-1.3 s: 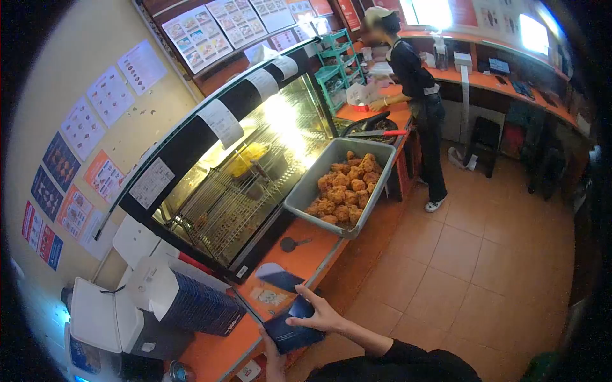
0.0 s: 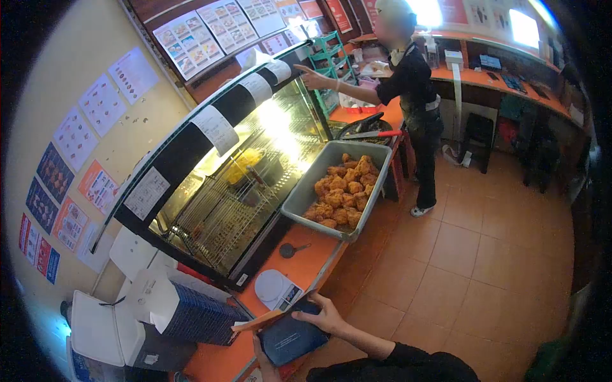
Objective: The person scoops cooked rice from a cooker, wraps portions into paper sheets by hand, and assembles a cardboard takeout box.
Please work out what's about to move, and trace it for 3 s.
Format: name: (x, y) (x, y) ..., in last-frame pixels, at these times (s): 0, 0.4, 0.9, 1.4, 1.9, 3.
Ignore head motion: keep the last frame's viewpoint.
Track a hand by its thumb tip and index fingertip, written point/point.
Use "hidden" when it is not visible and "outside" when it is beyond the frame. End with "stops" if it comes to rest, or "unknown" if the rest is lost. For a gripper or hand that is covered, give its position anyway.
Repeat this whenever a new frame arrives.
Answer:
dark blue cardboard takeout box with white interior: (290, 334) (292, 328) (272, 300) (260, 270) (260, 270) hidden
left hand: (253, 336)/(264, 322) (257, 326)/(270, 317) (265, 332)/(279, 331) (280, 360)/(291, 362) outside unknown
right hand: (293, 317)/(296, 299) (298, 309)/(304, 295) (268, 313)/(251, 299) (255, 301)/(245, 286) (223, 381)/(219, 376) unknown

